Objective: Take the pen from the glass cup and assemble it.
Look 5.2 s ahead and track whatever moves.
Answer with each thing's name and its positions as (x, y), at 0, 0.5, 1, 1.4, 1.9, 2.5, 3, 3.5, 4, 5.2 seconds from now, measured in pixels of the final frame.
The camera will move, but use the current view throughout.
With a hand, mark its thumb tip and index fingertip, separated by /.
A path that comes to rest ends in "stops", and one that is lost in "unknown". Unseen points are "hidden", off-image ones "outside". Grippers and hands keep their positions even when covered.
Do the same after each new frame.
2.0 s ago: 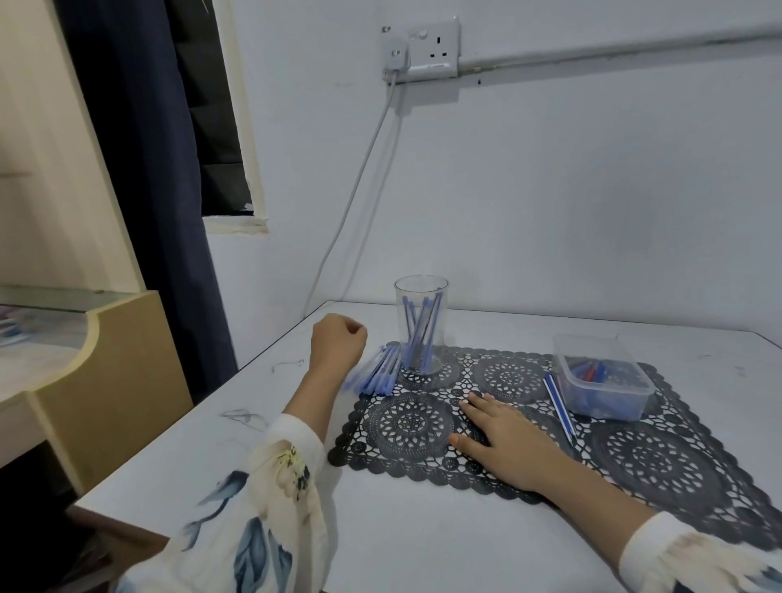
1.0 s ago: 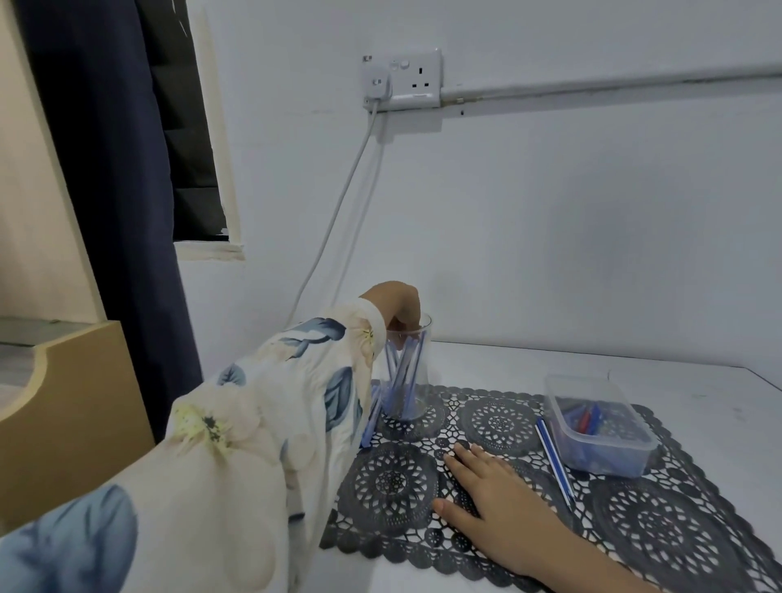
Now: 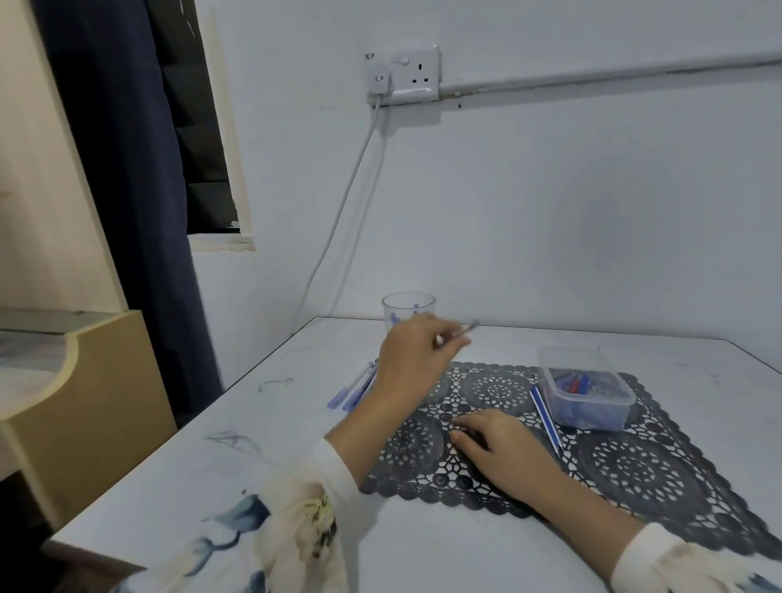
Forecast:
clear and blue pen: (445, 339) (437, 403) (458, 408) (468, 404) (470, 405) (464, 407) (466, 408) (462, 404) stops
left hand: (470, 336)/(463, 323) (464, 409)/(461, 398) (459, 410)/(458, 400) (461, 401)/(466, 395) (462, 403)/(462, 411) (462, 403)/(457, 411) (466, 404)/(464, 407) (458, 398)/(460, 406) (453, 394)/(451, 404) (453, 398)/(454, 401)
right hand: (450, 428)/(447, 414) (482, 410)/(480, 388) (486, 429)/(487, 415) (494, 421)/(495, 413) (498, 419)/(496, 410) (492, 414)/(484, 408) (493, 418)/(479, 399) (490, 417)/(480, 396) (486, 413)/(477, 395) (494, 416)/(482, 404)

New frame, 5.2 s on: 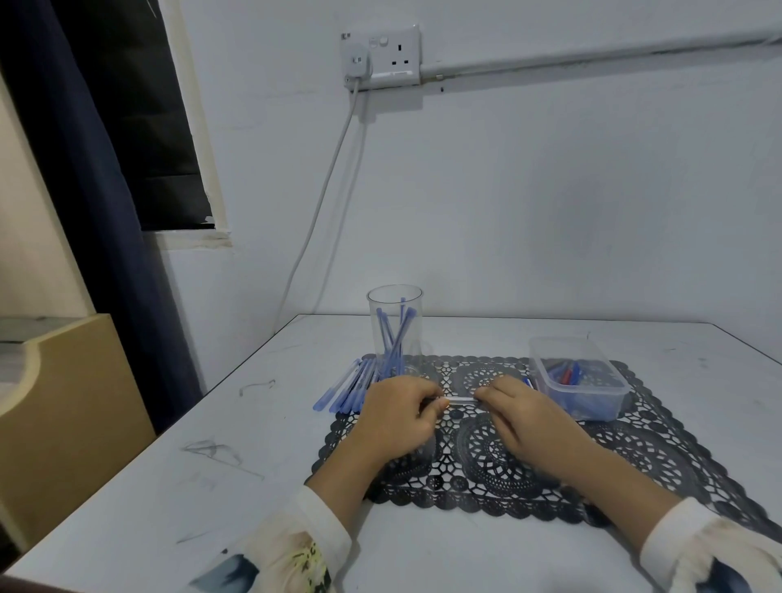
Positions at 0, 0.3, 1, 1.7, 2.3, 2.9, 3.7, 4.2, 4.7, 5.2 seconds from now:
clear and blue pen: (451, 399) (451, 401) (451, 402) (444, 390) (433, 382) (432, 384) (448, 393) stops
left hand: (445, 395)/(446, 398) (445, 397)/(445, 403) (445, 398)/(445, 406) (437, 384)/(439, 390) (424, 378)/(427, 382) (426, 379)/(426, 382) (443, 386)/(439, 394) (438, 385)/(437, 393) stops
right hand: (488, 413)/(475, 400) (485, 412)/(472, 404) (484, 408)/(472, 405) (500, 387)/(480, 351) (502, 376)/(499, 377) (483, 423)/(468, 413) (488, 402)/(471, 378) (496, 405)/(486, 387) (560, 393)/(538, 378) (545, 422)/(534, 419)

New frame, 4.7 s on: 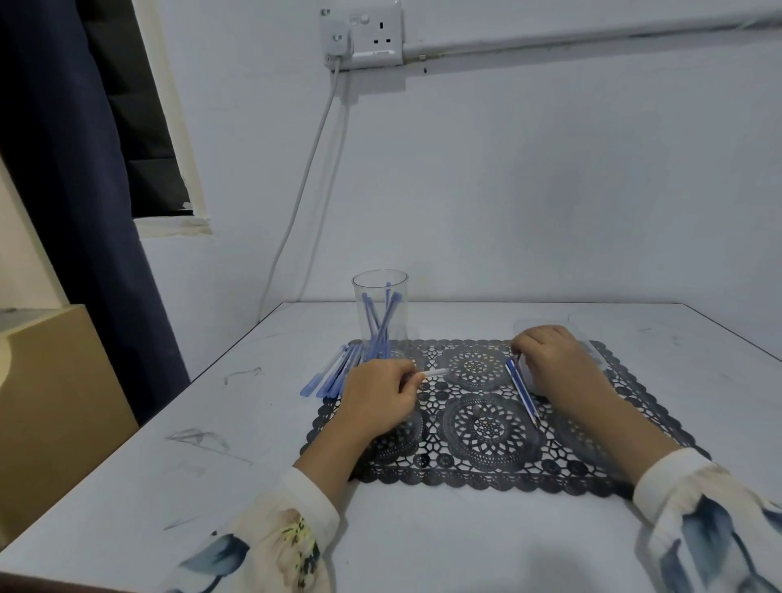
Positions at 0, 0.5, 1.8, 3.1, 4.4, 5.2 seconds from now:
blue ink refill: hidden hidden hidden (484, 333) (470, 356) (458, 362)
right hand: (542, 372)/(521, 358) (528, 401)/(517, 398) (537, 352)/(550, 345) (482, 341)/(472, 334) (492, 363)/(458, 352) (490, 376)/(460, 354)

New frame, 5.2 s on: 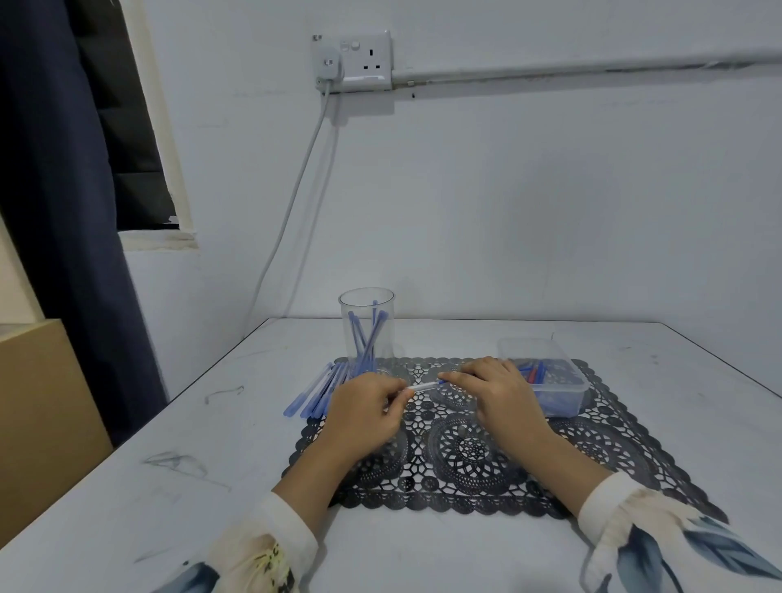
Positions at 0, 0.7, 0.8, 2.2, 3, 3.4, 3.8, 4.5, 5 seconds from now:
clear and blue pen: (417, 388) (417, 390) (417, 390) (411, 392) (413, 392) (425, 398) stops
left hand: (412, 386)/(415, 381) (420, 390)/(419, 378) (420, 390)/(419, 378) (411, 388)/(411, 379) (413, 390)/(412, 384) (424, 396)/(424, 386) (426, 397)/(426, 385) (427, 398)/(428, 394) (429, 398)/(427, 396)
right hand: (475, 396)/(445, 373) (452, 382)/(464, 375) (454, 379)/(468, 372) (461, 399)/(445, 401) (462, 399)/(448, 393) (456, 399)/(444, 386) (453, 395)/(438, 386) (449, 384)/(452, 400) (450, 382)/(457, 401)

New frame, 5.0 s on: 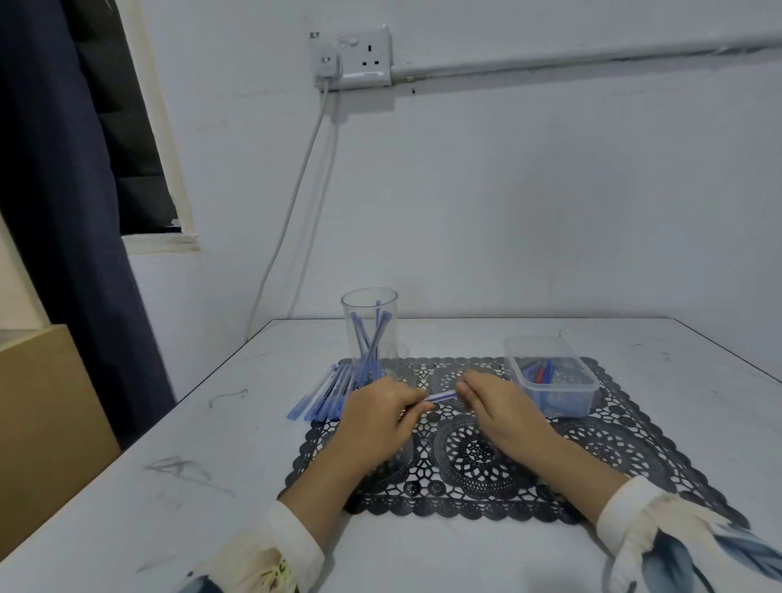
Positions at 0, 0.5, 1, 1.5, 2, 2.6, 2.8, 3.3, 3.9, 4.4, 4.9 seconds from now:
clear and blue pen: (434, 397) (433, 395) (432, 395) (433, 390) (430, 385) (320, 340) (328, 360) (333, 384) (336, 388) stops
left hand: (434, 400)/(432, 397) (433, 396)/(433, 391) (429, 395)/(434, 394) (416, 398)/(427, 382) (418, 388)/(425, 378) (322, 350)/(312, 327) (327, 369)/(339, 367) (338, 386)/(339, 378) (344, 381)/(341, 378) (340, 385)/(341, 386) (339, 385)/(343, 390)
right hand: (456, 383)/(462, 402) (454, 382)/(451, 388) (455, 386)/(451, 388) (453, 376)/(457, 409) (455, 373)/(453, 407) (415, 443)/(414, 400) stops

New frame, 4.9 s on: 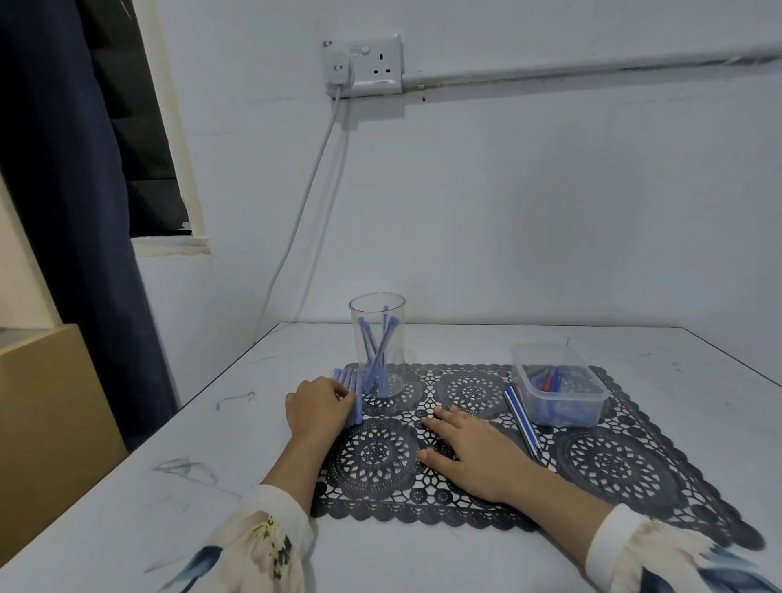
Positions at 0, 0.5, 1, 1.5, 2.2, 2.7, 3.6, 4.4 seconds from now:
clear and blue pen: hidden hidden hidden hidden (390, 316) (372, 204) (416, 408) (426, 406)
left hand: (346, 389)/(349, 395) (337, 349)/(342, 348) (374, 286)/(376, 288) (388, 318)/(385, 313) (393, 297)/(387, 303) (372, 201)/(377, 189) (409, 413)/(424, 403) (426, 408)/(428, 393)
right hand: (418, 450)/(419, 410) (419, 450)/(420, 411) (425, 453)/(419, 409) (419, 451)/(419, 409) (419, 451)/(421, 410) (419, 450)/(420, 410) (447, 413)/(442, 379) (451, 403)/(451, 398)

